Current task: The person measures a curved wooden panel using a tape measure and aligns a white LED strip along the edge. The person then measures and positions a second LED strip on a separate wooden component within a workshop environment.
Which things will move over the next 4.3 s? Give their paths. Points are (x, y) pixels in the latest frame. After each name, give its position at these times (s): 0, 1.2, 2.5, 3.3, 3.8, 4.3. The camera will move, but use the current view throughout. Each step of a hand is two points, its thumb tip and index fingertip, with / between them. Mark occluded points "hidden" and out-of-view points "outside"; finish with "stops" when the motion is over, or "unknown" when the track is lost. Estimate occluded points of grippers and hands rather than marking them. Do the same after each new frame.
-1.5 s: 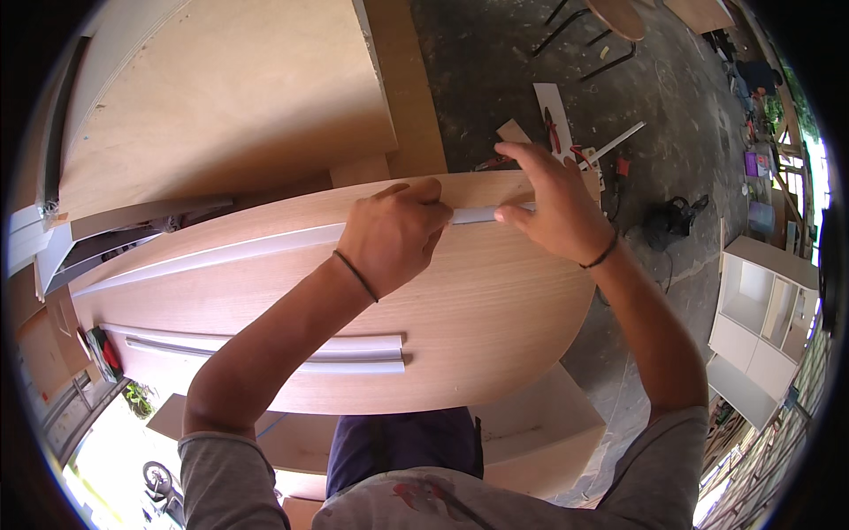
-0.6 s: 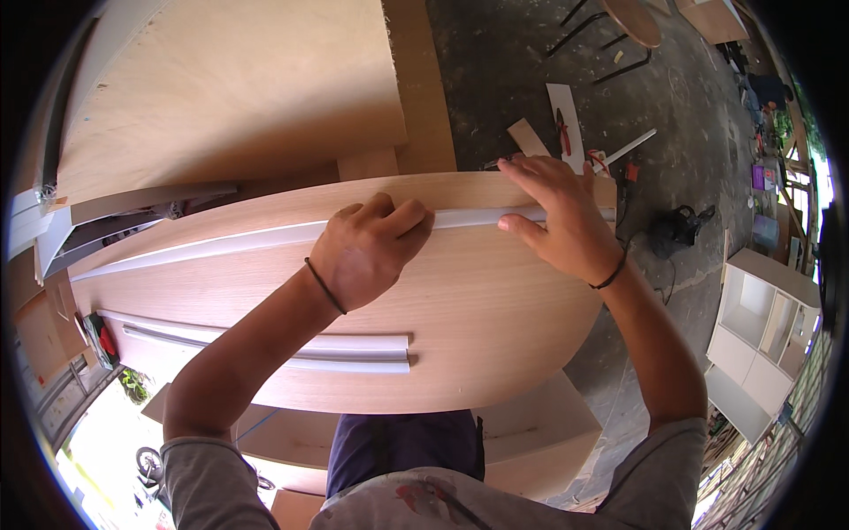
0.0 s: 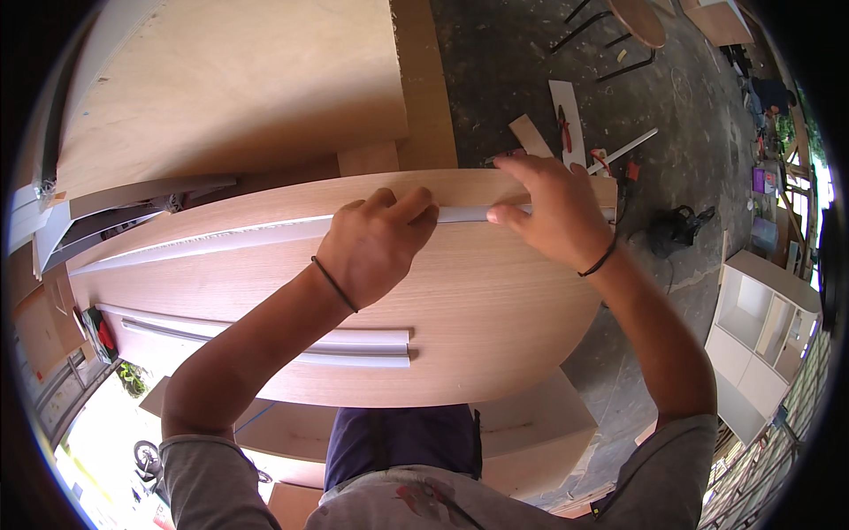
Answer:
left hand: (411, 225)/(425, 212) (433, 216)/(437, 207) (427, 216)/(434, 212) (423, 224)/(432, 225) (418, 221)/(430, 218) (401, 217)/(411, 212)
right hand: (493, 215)/(501, 163) (471, 211)/(477, 165) (478, 217)/(473, 167) (485, 214)/(475, 170) (514, 214)/(499, 161) (535, 218)/(519, 169)

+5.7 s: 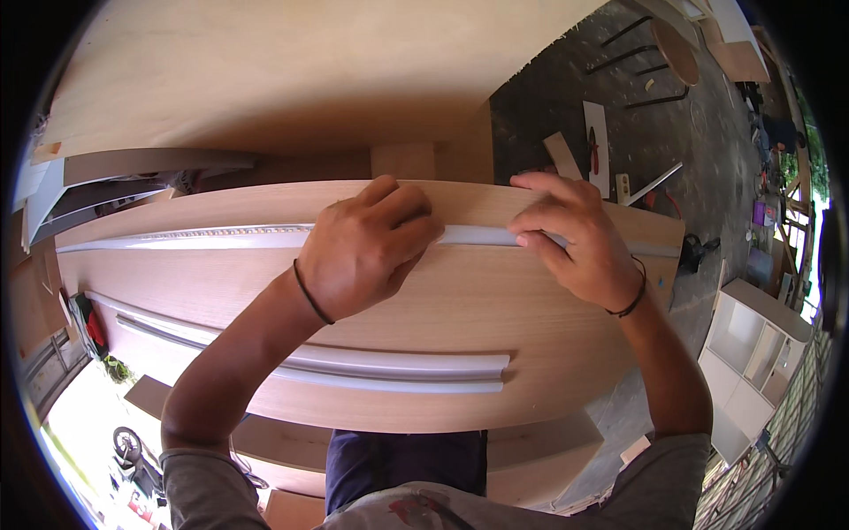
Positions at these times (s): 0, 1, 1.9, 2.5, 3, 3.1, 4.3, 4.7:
long white LED diffuser strip: (285, 240) (277, 240) (267, 238) (273, 236) (274, 233) (266, 232) (317, 228) (322, 230)
left hand: (420, 238)/(426, 231) (412, 244)/(429, 235) (379, 247)/(410, 232) (387, 246)/(416, 230) (372, 241)/(397, 227) (360, 241)/(382, 227) (289, 236)/(291, 218) (294, 243)/(301, 221)
right hand: (527, 238)/(521, 236) (505, 237)/(510, 189) (500, 237)/(506, 189) (477, 232)/(487, 176) (528, 240)/(514, 183) (545, 240)/(532, 184) (539, 227)/(534, 183) (398, 226)/(383, 192)

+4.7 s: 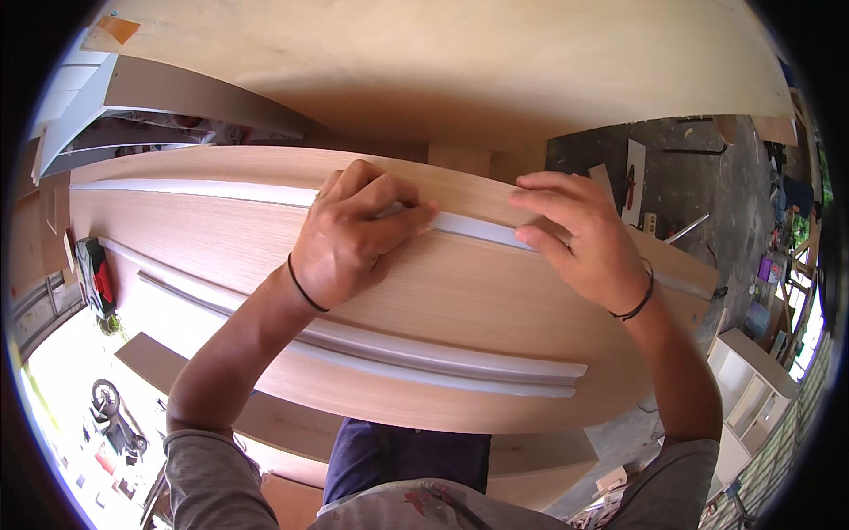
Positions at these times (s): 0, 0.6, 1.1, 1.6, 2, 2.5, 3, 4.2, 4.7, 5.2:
long white LED diffuser strip: (448, 223) (398, 217) (324, 196) (312, 187) (325, 183) (282, 149) (171, 164) (181, 160) (185, 153) (135, 183)
left hand: (406, 229)/(431, 209) (305, 205)/(316, 175) (213, 197)/(216, 165) (178, 189)/(183, 168) (190, 182)/(187, 164) (164, 149)/(163, 138) (92, 170)/(90, 181) (92, 169)/(92, 175) (94, 169)/(94, 172) (39, 201)/(42, 202)
right hand: (524, 235)/(519, 200) (510, 236)/(503, 206) (525, 230)/(514, 199) (532, 227)/(524, 196) (524, 217)/(520, 182) (549, 208)/(565, 163) (420, 193)/(455, 125) (453, 192)/(501, 124) (460, 189)/(497, 127) (411, 184)/(434, 122)

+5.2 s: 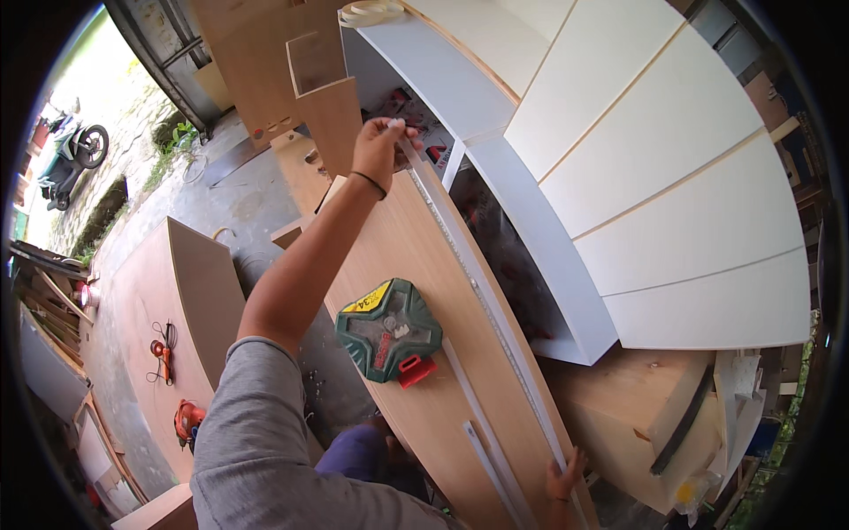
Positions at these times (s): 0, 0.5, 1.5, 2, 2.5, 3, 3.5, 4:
long white LED diffuser strip: (525, 382) (541, 458) (514, 370) (505, 293) (496, 277) (497, 275) (497, 287) (499, 286)
wooden sanding block with sandpaper: (329, 193) (329, 193) (329, 193) (329, 193) (329, 193) (329, 193) (322, 199) (285, 147)
left hand: (401, 121)/(396, 124) (279, 43)/(288, 46) (418, 201)/(415, 200) (419, 202)/(415, 196) (411, 202)/(411, 189) (413, 204)/(412, 189) (333, 225)/(318, 202) (417, 197)/(404, 188)
right hand: (549, 461)/(576, 448) (563, 499)/(574, 497) (486, 322)/(495, 306) (453, 227)/(455, 216) (445, 227)/(444, 216) stops

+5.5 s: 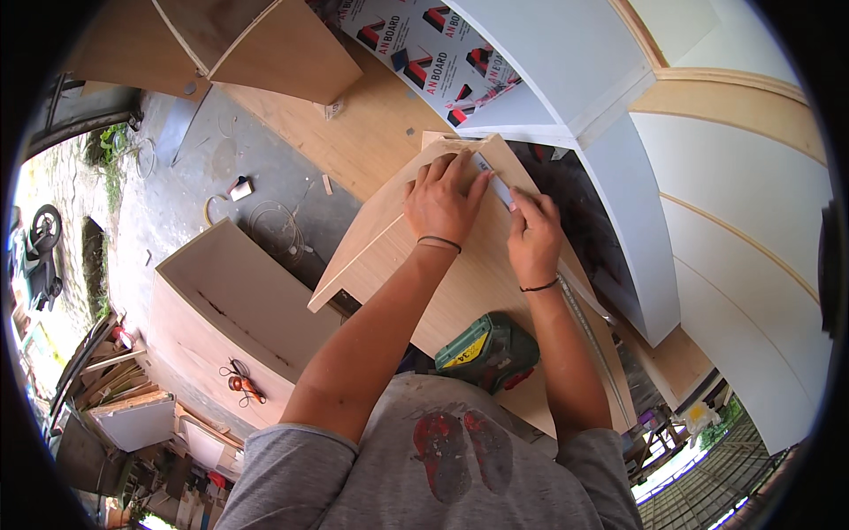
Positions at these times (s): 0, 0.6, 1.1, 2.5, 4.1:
left hand: (487, 174)/(463, 155) (486, 170)/(465, 153) (482, 157)/(467, 150) (468, 145)/(463, 144) (470, 144)/(463, 144)

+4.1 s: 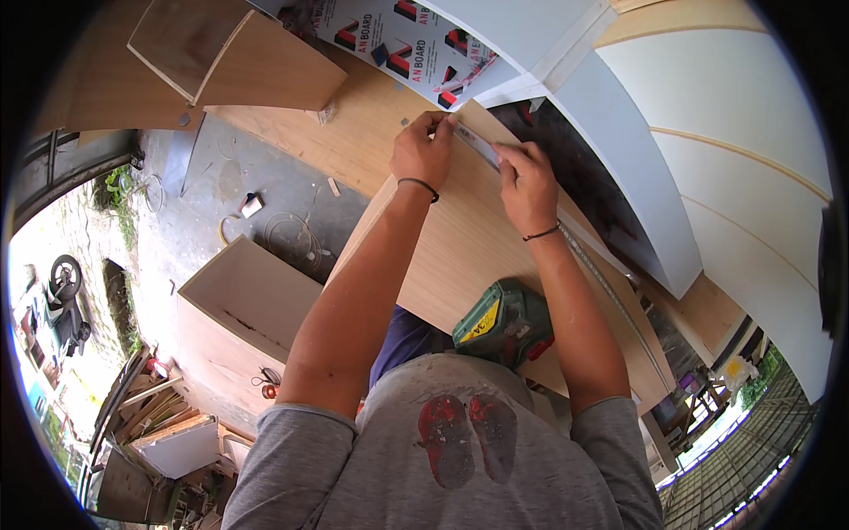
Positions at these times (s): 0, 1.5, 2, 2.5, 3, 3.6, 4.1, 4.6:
long white LED diffuser strip: (594, 244) (573, 223) (580, 232) (583, 231) (575, 232) (596, 232) (611, 301) (605, 291)
left hand: (451, 116)/(446, 119) (474, 139)/(463, 129) (472, 135)/(461, 129) (455, 123)/(444, 119) (471, 135)/(463, 136) (452, 116)/(450, 116) (418, 122)/(425, 122) (436, 134)/(437, 136)
right hand: (503, 160)/(493, 147) (494, 143)/(485, 133) (491, 149)/(483, 131) (474, 137)/(467, 124) (490, 152)/(484, 138) (508, 157)/(507, 144) (678, 382)/(683, 378) (630, 364)/(640, 351)

